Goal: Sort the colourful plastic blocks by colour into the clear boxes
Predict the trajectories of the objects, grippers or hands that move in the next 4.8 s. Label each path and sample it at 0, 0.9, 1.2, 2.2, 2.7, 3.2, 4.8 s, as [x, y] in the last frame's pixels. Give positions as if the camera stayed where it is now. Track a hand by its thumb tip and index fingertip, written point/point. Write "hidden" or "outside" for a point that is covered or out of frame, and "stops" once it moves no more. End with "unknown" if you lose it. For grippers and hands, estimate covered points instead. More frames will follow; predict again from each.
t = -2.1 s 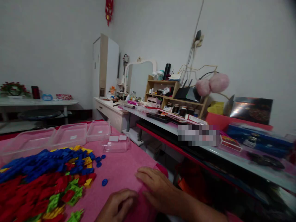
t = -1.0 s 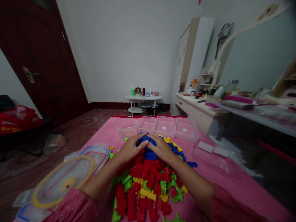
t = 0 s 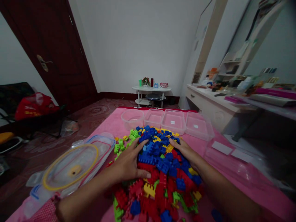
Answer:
pile of colourful plastic blocks: [157, 170] [156, 175] [155, 171] [153, 166] [154, 167] [151, 171] [152, 165]
left hand: [149, 177]/[147, 141] outside/[130, 177] [137, 205]/[139, 165] [130, 133]/[124, 137] [143, 131]/[141, 133] [145, 145]/[148, 137] outside

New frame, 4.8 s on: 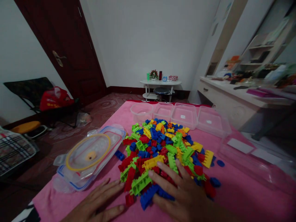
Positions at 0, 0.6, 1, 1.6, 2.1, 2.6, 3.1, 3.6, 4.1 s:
pile of colourful plastic blocks: [162, 157] [167, 157] [158, 152] [159, 155] [160, 155] [165, 156] [159, 157] stops
clear box with two white labels: [252, 160] [252, 160] [252, 160] [252, 154] [219, 142] [221, 137] stops
left hand: outside/[127, 206] [155, 166]/[161, 150] [198, 210]/[208, 197] [194, 195]/[195, 195] outside/[208, 221] [176, 160]/[174, 157] [152, 137]/[153, 132] [156, 143]/[154, 135] [154, 138]/[158, 132]
right hand: [162, 203]/[154, 197] [184, 151]/[183, 136] [212, 157]/[211, 148] [250, 164]/[248, 150] [216, 149]/[210, 139] [184, 158]/[182, 139] [163, 149]/[158, 136] [175, 142]/[171, 135] [166, 146]/[161, 142]

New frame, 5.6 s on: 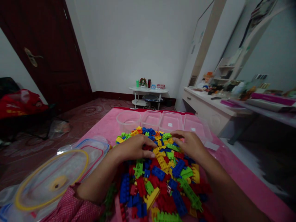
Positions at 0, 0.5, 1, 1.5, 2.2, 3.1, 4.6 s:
long orange block: [176, 137] [181, 134] [185, 131] [194, 140] [210, 156] stops
left hand: [155, 157]/[159, 146] [130, 133]/[131, 131] [140, 134]/[144, 132] [153, 154]/[156, 143] [156, 151]/[154, 143] [157, 137]/[158, 138] [142, 139]/[146, 139]
right hand: [175, 139]/[170, 135] [178, 136]/[175, 135] [191, 127]/[188, 124] [182, 151]/[177, 145] [169, 148]/[165, 142] unknown

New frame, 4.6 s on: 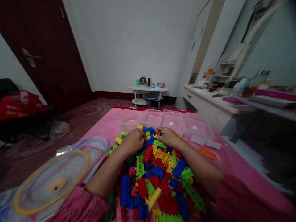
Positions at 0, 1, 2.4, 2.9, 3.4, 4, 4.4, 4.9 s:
orange blocks: hidden [159, 140] [208, 151] stops
lime green blocks: hidden hidden [170, 136] [170, 136] [170, 136] [173, 141] [177, 116] [169, 119]
left hand: [142, 138]/[146, 138] [142, 136]/[149, 130] unknown
right hand: [157, 138]/[155, 129] [166, 140]/[162, 136] [197, 136]/[198, 130] [169, 154]/[161, 146] [177, 144]/[173, 139] [178, 146]/[173, 138] [178, 120]/[179, 113] [170, 135]/[165, 134]

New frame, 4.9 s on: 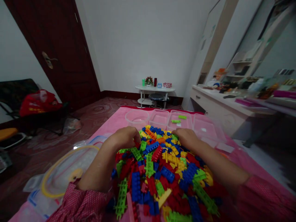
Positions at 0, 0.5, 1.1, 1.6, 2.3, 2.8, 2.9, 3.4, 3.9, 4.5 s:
lime green blocks: [136, 153] [138, 154] [163, 155] [173, 139] [181, 124] stops
small red blocks: hidden hidden hidden hidden [162, 151] [166, 161] [170, 156] [155, 131] [150, 130] [157, 137]
left hand: [132, 144]/[139, 144] [133, 151]/[139, 149] [154, 148]/[159, 153] [156, 133]/[159, 133] [148, 137]/[147, 138] [161, 143]/[161, 142] [166, 145]/[166, 143] [163, 131]/[163, 129] [158, 128]/[158, 127] [171, 139]/[170, 138]
right hand: [179, 136]/[173, 135] [168, 142]/[167, 136] [163, 147]/[161, 144] unknown

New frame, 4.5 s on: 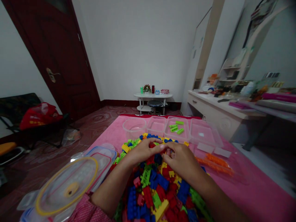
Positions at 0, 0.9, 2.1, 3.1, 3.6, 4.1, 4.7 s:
clear box with two white labels: [215, 160] [215, 160] [215, 160] [215, 160] [215, 160] [215, 160] [228, 167]
round clear container: [135, 127] [135, 127] [135, 127] [132, 125] [131, 126] [128, 126] [129, 129]
clear rectangular box with small sticker: [204, 134] [204, 134] [204, 134] [200, 131] [198, 130] [197, 131] [195, 132]
small red blocks: [153, 146] [155, 125] stops
left hand: [165, 146]/[165, 145] [155, 131]/[153, 128] [155, 135]/[155, 132] [145, 129]/[140, 126] [136, 134]/[139, 132] [135, 135]/[138, 129] [154, 154]/[154, 148]
right hand: [165, 154]/[162, 154] [198, 126]/[196, 122] [196, 141]/[196, 138] unknown

